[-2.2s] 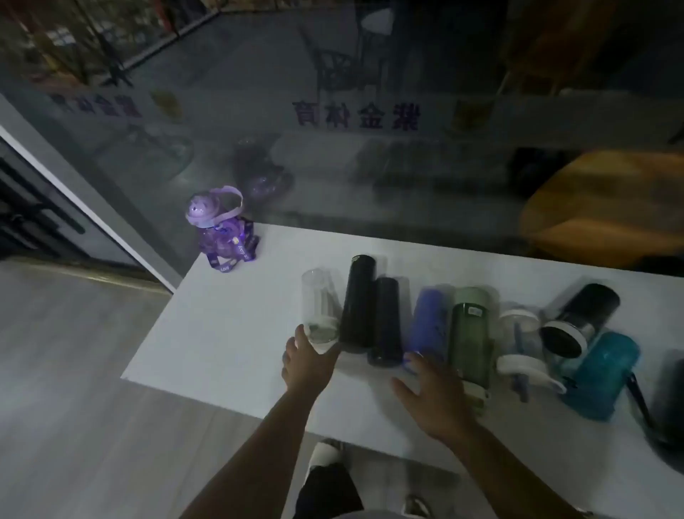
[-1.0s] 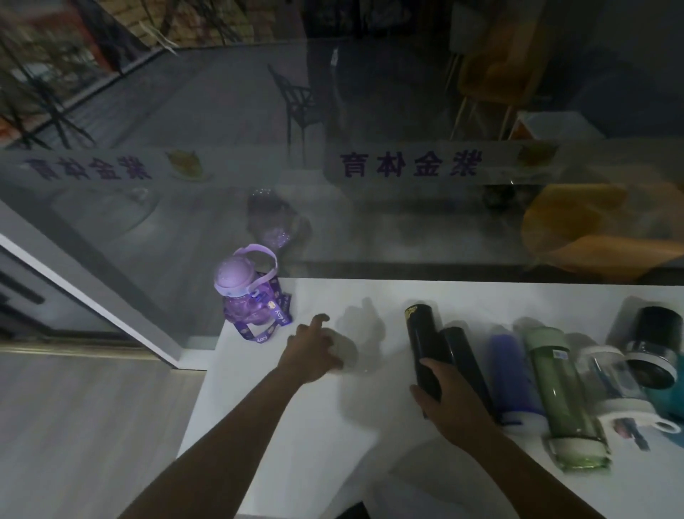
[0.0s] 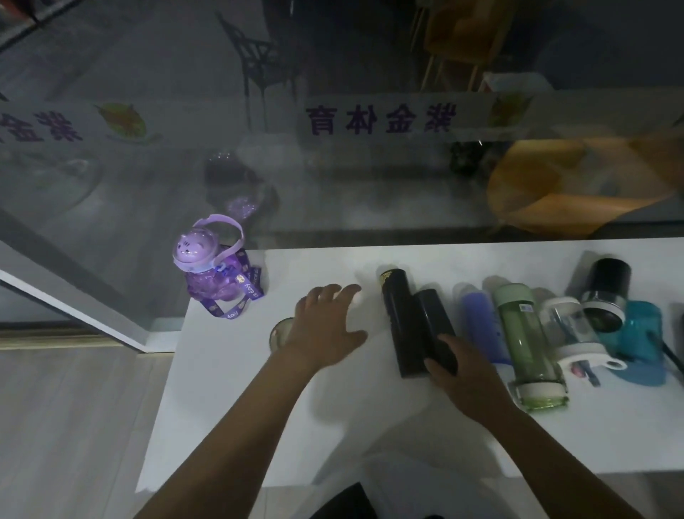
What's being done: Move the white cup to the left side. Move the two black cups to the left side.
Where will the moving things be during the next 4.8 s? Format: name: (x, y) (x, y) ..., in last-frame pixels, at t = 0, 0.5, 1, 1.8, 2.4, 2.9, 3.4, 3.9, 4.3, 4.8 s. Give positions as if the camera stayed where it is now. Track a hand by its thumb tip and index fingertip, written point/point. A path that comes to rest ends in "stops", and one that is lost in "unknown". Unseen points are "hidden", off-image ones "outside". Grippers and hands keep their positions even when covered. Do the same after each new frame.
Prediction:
tall black thermos: (403, 322) (401, 317) (392, 307) (337, 287) (331, 288) stops
black flip-lid bottle: (436, 326) (436, 326) (436, 326) (436, 326) (436, 326) (411, 336) (412, 304) (376, 273) stops
left hand: (367, 328)/(357, 282) (441, 356)/(394, 344) (409, 353)/(381, 330) (340, 277)/(345, 247) (356, 283)/(361, 238) (376, 411)/(356, 358) (362, 426)/(350, 377) (361, 428)/(350, 377) (370, 416)/(355, 372) (505, 370)/(450, 337)
right hand: (425, 361)/(435, 344) (485, 377)/(492, 350) (477, 368)/(474, 348) (457, 371)/(461, 345) (432, 383)/(443, 352) (394, 372)/(420, 365) (412, 325)/(431, 298) (368, 271)/(371, 241) (372, 280)/(379, 235) (539, 335)/(539, 327)

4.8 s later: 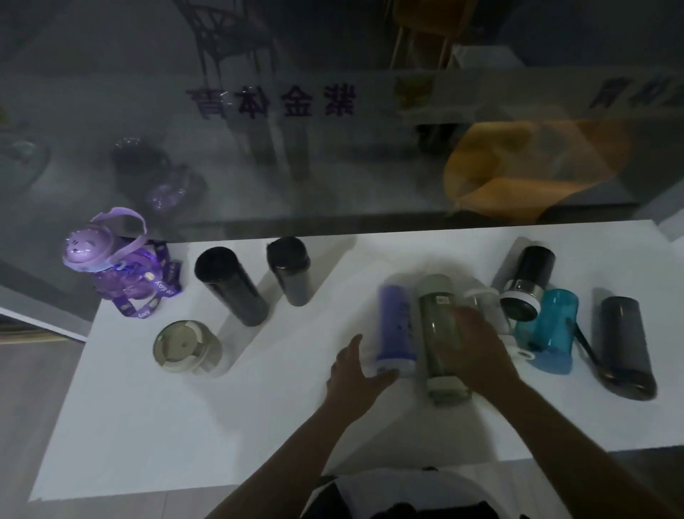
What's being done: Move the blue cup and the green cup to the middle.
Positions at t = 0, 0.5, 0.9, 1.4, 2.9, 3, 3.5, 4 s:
periwinkle blue cup: (395, 329) (396, 327) (355, 333) (321, 353) (310, 345) stops
green water bottle: (441, 338) (441, 338) (441, 338) (441, 338) (446, 332) (445, 326) (396, 286) (395, 289)
left hand: (400, 370)/(360, 334) (417, 368)/(382, 348) (366, 360)/(328, 332) (326, 363)/(312, 318) (382, 430)/(377, 382) (382, 431)/(377, 382) (380, 437)/(377, 383) (393, 422)/(386, 378)
right hand: (434, 334)/(441, 324) (468, 376)/(470, 345) (457, 374)/(453, 339) (460, 392)/(452, 358) (441, 385)/(480, 369) (453, 373)/(488, 348) (393, 288)/(397, 248) (398, 291)/(407, 236)

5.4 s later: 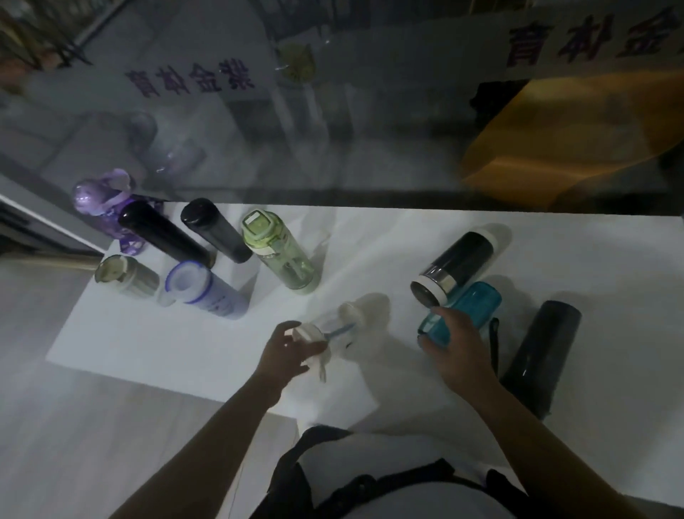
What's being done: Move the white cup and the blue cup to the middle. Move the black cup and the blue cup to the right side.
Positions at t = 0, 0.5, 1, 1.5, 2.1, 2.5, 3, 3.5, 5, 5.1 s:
clear straw cup with white lid: (329, 330) (302, 342) (296, 344) stops
black cup with silver band: (453, 268) (453, 268) (453, 268) (455, 265) (394, 247) (366, 254) (360, 251) stops
teal bottle: (464, 310) (464, 310) (464, 310) (464, 310) (464, 310) (464, 310) (464, 310) (455, 322) (399, 323) (399, 323)
left hand: (328, 349)/(307, 328) (300, 357)/(303, 309) (388, 305)/(388, 276) (452, 302)/(429, 277) (393, 256)/(389, 218) (365, 259)/(378, 218) (451, 317)/(427, 268) (453, 362)/(426, 334) (423, 356)/(427, 297) (413, 386)/(416, 332)
right hand: (418, 336)/(430, 310) (418, 331)/(424, 305) (460, 370)/(473, 344) (523, 421)/(538, 390) (495, 377)/(506, 350) (486, 375)/(497, 349) (509, 411)/(521, 387) (515, 458)/(530, 431) (500, 406)/(526, 386) (496, 392)/(540, 373)

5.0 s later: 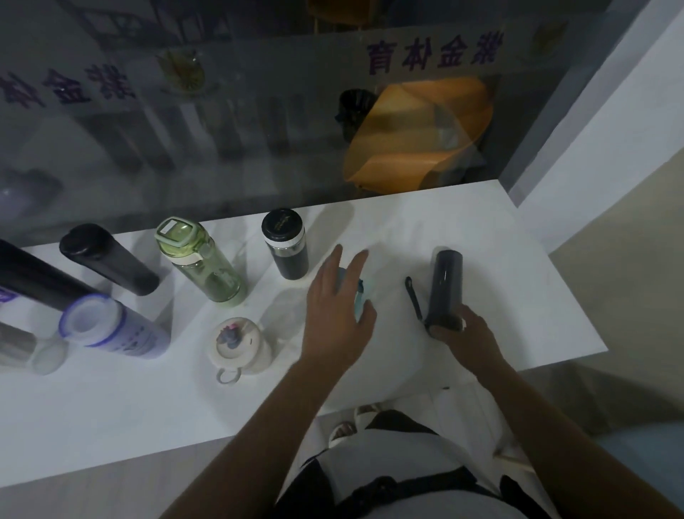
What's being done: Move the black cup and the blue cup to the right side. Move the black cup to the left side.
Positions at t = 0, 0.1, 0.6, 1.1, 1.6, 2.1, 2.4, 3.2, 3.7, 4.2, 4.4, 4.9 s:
tall black thermos: (41, 277) (41, 277) (41, 277) (41, 277) (41, 277) (41, 277) (41, 277) (41, 277) (41, 277) (11, 283) outside outside
dark gray bottle with strap: (445, 291) (444, 290) (443, 286) (452, 251) (468, 258) (513, 255) (513, 255) hidden hidden hidden hidden hidden
left hand: (372, 302)/(364, 250) (369, 333)/(360, 285) (366, 398)/(351, 351) (369, 394)/(357, 348) (378, 391)/(358, 348) (373, 378)/(346, 351) (343, 403)/(291, 373) outside outside outside outside outside
right hand: (434, 330)/(446, 310) (428, 322)/(452, 299) (433, 320)/(455, 313) (453, 251)/(446, 218) (465, 270)/(442, 233) (426, 250)/(407, 217) (380, 311)/(358, 265) outside/(9, 499) outside outside outside outside

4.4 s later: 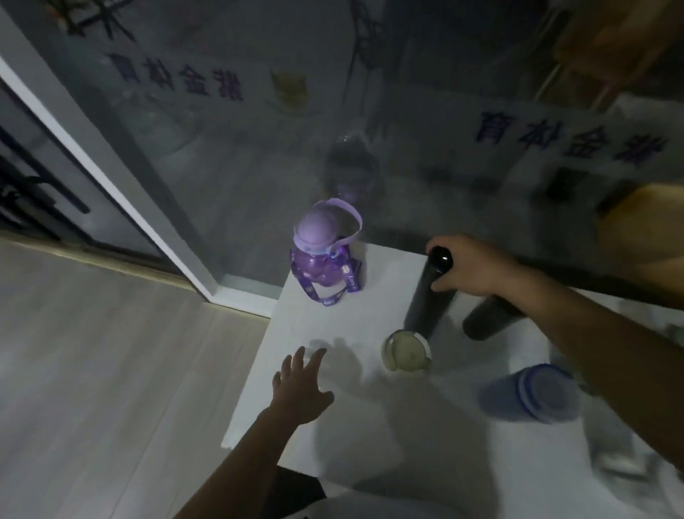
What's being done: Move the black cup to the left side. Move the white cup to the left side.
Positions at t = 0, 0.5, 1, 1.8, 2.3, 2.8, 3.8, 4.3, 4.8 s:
white ribbed cup: (406, 352) (406, 352) (406, 352) (406, 352) (406, 339) (434, 261) (433, 273) stops
tall black thermos: (430, 292) (376, 249) (375, 249) (383, 248) stops
black flip-lid bottle: (492, 319) (492, 319) (492, 319) (492, 319) (492, 319) (492, 319) (492, 319) (498, 307) (500, 285)
left hand: (332, 393)/(323, 345) (310, 377)/(310, 332) (303, 379)/(310, 335) (329, 377)/(327, 332) (329, 379)/(327, 333) (331, 379)/(327, 333) (344, 379)/(344, 335) (369, 404)/(368, 357) (388, 418)/(377, 375)
right hand: (432, 290)/(429, 262) (375, 243)/(378, 222) (364, 241)/(375, 217) (372, 377)/(397, 315) (404, 359)/(397, 315) (414, 273)/(432, 242) (451, 259)/(473, 235) (504, 318)/(514, 274) (512, 291)/(513, 251)

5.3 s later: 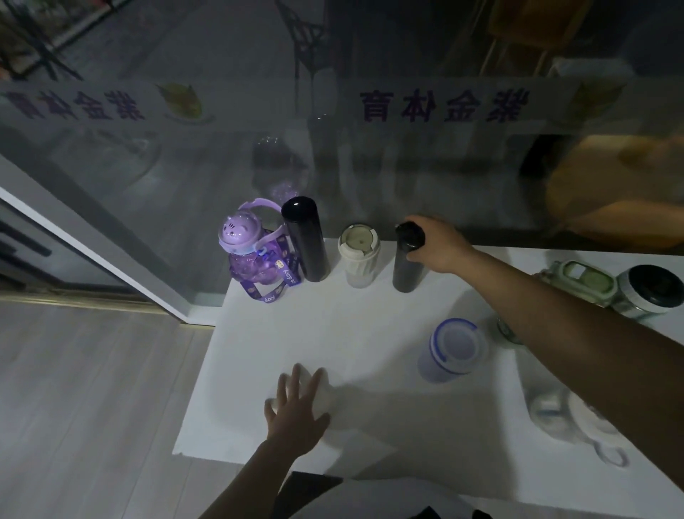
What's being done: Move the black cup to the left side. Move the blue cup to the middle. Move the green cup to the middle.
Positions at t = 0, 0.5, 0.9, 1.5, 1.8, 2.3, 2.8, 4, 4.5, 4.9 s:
periwinkle blue cup: (452, 350) (452, 350) (449, 349) (458, 275) (462, 261) (461, 261) (468, 258) stops
green water bottle: (564, 291) (564, 291) (564, 291) (564, 291) (564, 291) (564, 291) (564, 291) (561, 254) stops
left hand: (329, 413)/(319, 368) (316, 417)/(316, 372) (338, 396)/(336, 352) (345, 401)/(342, 354) (351, 398)/(345, 353) (357, 394)/(347, 351) (391, 389)/(390, 345) (442, 407)/(423, 360) (446, 411)/(427, 365) (477, 410)/(460, 363)
right hand: (408, 257)/(404, 222) (401, 256)/(413, 211) (428, 369)/(449, 312) (460, 284)/(464, 237) (465, 266)/(471, 223) (461, 267)/(471, 221) (535, 273)/(558, 231) (554, 253)/(569, 211) (547, 251)/(562, 207) (623, 246)/(638, 221)

